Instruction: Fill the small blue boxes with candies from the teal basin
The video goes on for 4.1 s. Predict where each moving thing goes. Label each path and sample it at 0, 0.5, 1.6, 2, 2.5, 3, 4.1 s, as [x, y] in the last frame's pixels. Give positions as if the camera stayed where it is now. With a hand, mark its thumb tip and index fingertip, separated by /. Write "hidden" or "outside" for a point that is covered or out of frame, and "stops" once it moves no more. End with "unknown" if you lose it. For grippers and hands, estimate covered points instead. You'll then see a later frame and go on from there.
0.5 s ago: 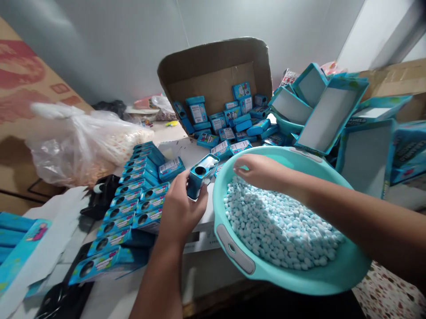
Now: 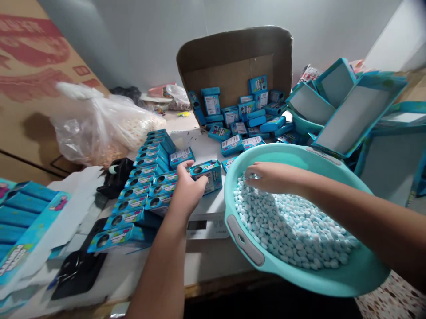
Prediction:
left hand: [204, 178]/[193, 162] [198, 176]/[205, 155] [209, 178]/[213, 158] [212, 179]/[217, 165] [219, 178]/[217, 161] [205, 174]/[206, 178] [176, 168]/[181, 163]

